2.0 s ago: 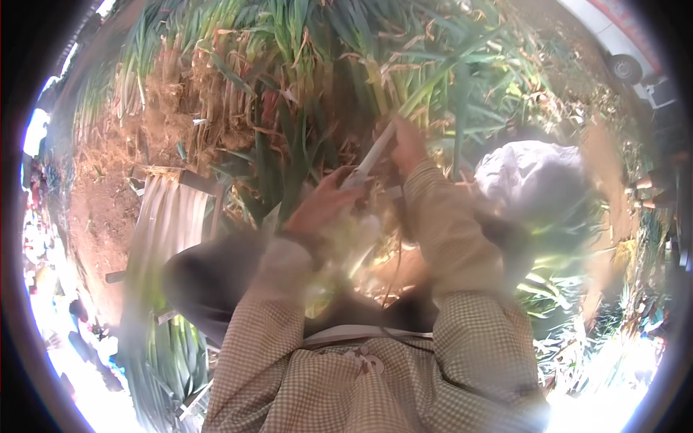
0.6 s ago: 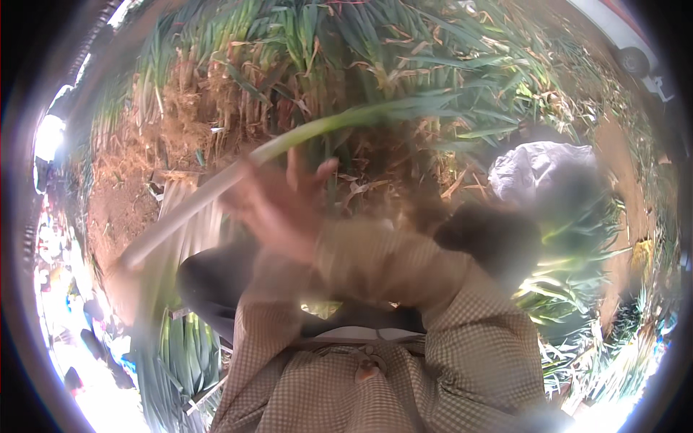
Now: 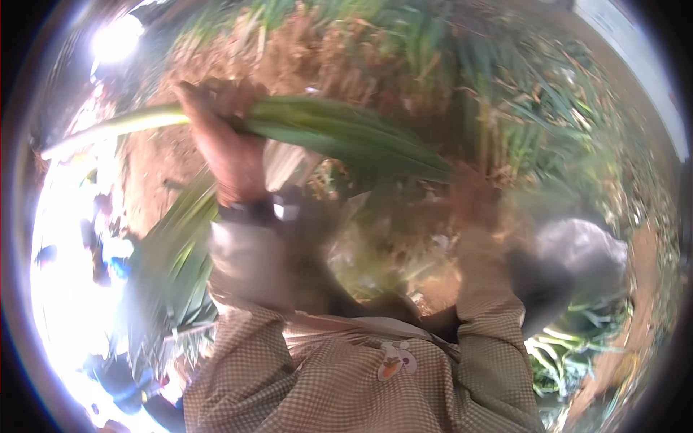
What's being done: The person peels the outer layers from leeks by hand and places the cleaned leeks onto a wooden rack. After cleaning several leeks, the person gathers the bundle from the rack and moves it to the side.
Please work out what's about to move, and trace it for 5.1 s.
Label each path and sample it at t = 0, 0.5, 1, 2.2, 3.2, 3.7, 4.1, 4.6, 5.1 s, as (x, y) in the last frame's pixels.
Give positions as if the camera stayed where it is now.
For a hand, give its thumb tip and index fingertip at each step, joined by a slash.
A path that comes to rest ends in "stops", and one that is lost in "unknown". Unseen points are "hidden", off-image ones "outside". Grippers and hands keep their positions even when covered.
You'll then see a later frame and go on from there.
leek with long white stalk: (222, 111) hidden (186, 200) hidden hidden hidden hidden hidden hidden
thick leek with broad green leaves: hidden hidden hidden (441, 106) (468, 142) (519, 156) (564, 183) (561, 182) (513, 171)
right hand: (452, 183)/(457, 164) (430, 194)/(432, 185) (436, 219)/(436, 214) (428, 139)/(438, 139) (471, 119)/(482, 118) (555, 131)/(556, 126) (629, 170)/(623, 161) (614, 160)/(601, 143) (560, 139)/(543, 125)

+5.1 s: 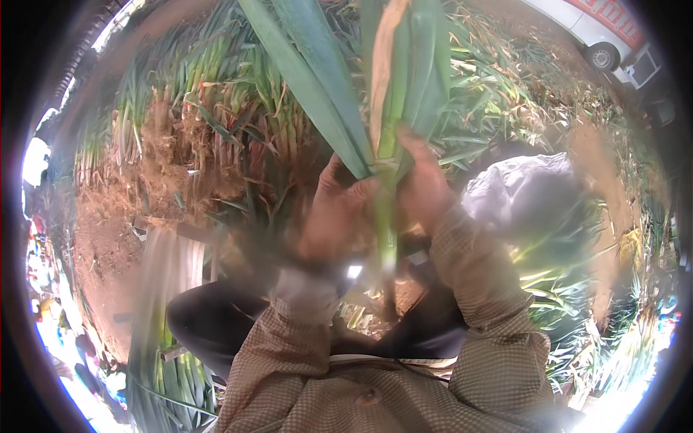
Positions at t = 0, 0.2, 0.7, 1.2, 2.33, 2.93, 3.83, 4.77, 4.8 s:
thick leek with broad green leaves: (387, 173) (380, 176) (371, 194) (444, 142) (373, 196) (339, 203) (352, 207) (385, 187) (380, 188)
left hand: (385, 182)/(380, 143) (384, 187)/(376, 149) (362, 209)/(346, 193) (326, 290)/(322, 281) (364, 223)/(360, 220) (310, 204)/(305, 195) (352, 221)/(345, 211) (341, 212)/(330, 185) (357, 211)/(348, 184)
right hand: (404, 126)/(382, 120) (390, 133)/(376, 122) (369, 139)/(362, 131) (490, 94)/(461, 82) (361, 146)/(367, 132) (335, 166)/(323, 147) (354, 152)/(346, 146) (424, 113)/(413, 109) (414, 118)/(403, 112)

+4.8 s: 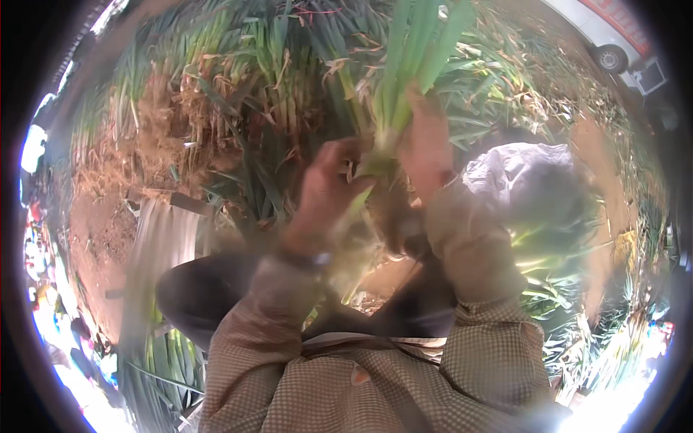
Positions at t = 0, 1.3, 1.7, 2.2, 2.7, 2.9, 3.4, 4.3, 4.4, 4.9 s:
thick leek with broad green leaves: (379, 157) (390, 144) (417, 152) (422, 137) (401, 143) (384, 131) (383, 138) (491, 86) (592, 150) hidden
left hand: (355, 177)/(347, 149) (267, 224)/(270, 232) (168, 289)/(175, 286) (319, 215)/(314, 170) (288, 241)/(296, 244) (260, 228)/(261, 224) (327, 216)/(333, 201) (283, 271)/(283, 248) (303, 269)/(306, 248) (333, 290)/(335, 274)
right hand: (420, 81)/(408, 77) (434, 75)/(432, 78) (487, 100)/(475, 104) (470, 62)/(448, 60) (444, 57)/(433, 64) (454, 63)/(436, 68) (364, 150)/(361, 156) (508, 74)/(502, 71) (607, 137)/(608, 135) (545, 340)/(543, 338)

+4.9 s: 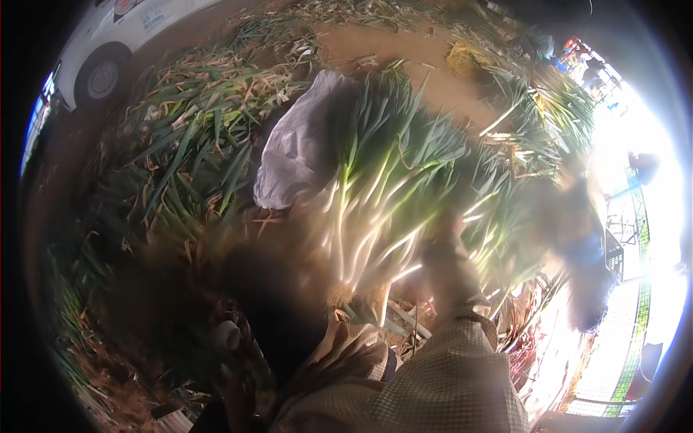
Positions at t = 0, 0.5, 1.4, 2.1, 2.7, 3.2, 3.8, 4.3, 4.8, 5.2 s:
slender leek with green leaves: hidden hidden (140, 297) (181, 300) (160, 292) (170, 245) (162, 270) (174, 288) (178, 295) (173, 266)
left hand: (252, 382)/(243, 372) (202, 349)/(196, 338) (163, 320)/(165, 329) (214, 362)/(206, 362) (138, 328)/(132, 315) (185, 333)/(181, 335) (154, 332)/(153, 311) (141, 340)/(133, 320) (155, 322)/(146, 327) (195, 369)/(188, 374)
right hand: (450, 204)/(446, 206) (171, 126)/(164, 122) (143, 311)/(142, 316) (137, 297)/(138, 292) (105, 295)/(105, 296) (110, 218)/(110, 230) (99, 252)/(95, 281) (100, 285)/(107, 303) (105, 295)/(115, 311) (97, 241)/(106, 268)

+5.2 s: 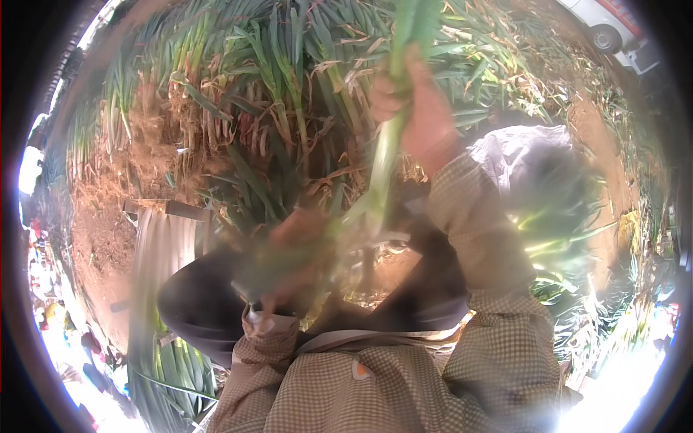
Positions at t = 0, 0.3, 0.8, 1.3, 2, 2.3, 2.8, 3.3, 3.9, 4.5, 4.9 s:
slender leek with green leaves: (390, 135) (401, 125) (364, 138) (370, 154) (413, 126) (408, 117) (401, 101) (408, 86) (439, 68) (456, 73) (414, 71)
left hand: (332, 246)/(318, 241) (293, 253)/(285, 244) (362, 189)/(352, 171) (357, 207)/(351, 206) (321, 281)/(321, 275) (330, 214)/(321, 189) (350, 200)/(336, 192) (337, 188)/(321, 163) (309, 188)/(299, 174) (299, 219)/(301, 202) (304, 189)/(311, 161)
right hand: (423, 47)/(384, 71) (459, 43)/(412, 55) (370, 83)/(342, 75) (345, 91)/(347, 79) (418, 50)/(421, 51) (441, 42)/(447, 41) (404, 59)/(408, 57) (401, 40)/(414, 36) (466, 31)/(477, 30) (486, 47)/(482, 49) (430, 42)/(425, 45)

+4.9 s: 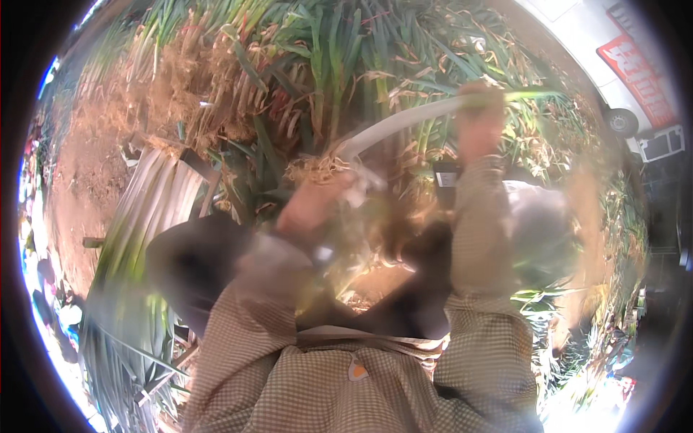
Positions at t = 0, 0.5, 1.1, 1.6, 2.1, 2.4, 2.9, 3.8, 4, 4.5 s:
slender leek with green leaves: (455, 104) (377, 158) (403, 144) (384, 117) (363, 153) (180, 182) (69, 291) hidden hidden hidden
left hand: (353, 178)/(360, 155) (332, 242)/(337, 228) (306, 221)/(293, 179) (323, 236)/(322, 187) (213, 255)/(198, 224) (179, 211)/(193, 184) (64, 311)/(59, 308) (126, 290)/(112, 283) (144, 347)/(134, 341) (118, 378)/(108, 375)
right hand: (491, 89)/(485, 89) (360, 159)/(358, 166) (401, 129)/(402, 131) (384, 100)/(377, 94) (358, 125)/(366, 138) (299, 243)/(287, 216) (382, 160)/(369, 145) (272, 240)/(261, 236) (270, 244)/(259, 243) (110, 292)/(99, 292)

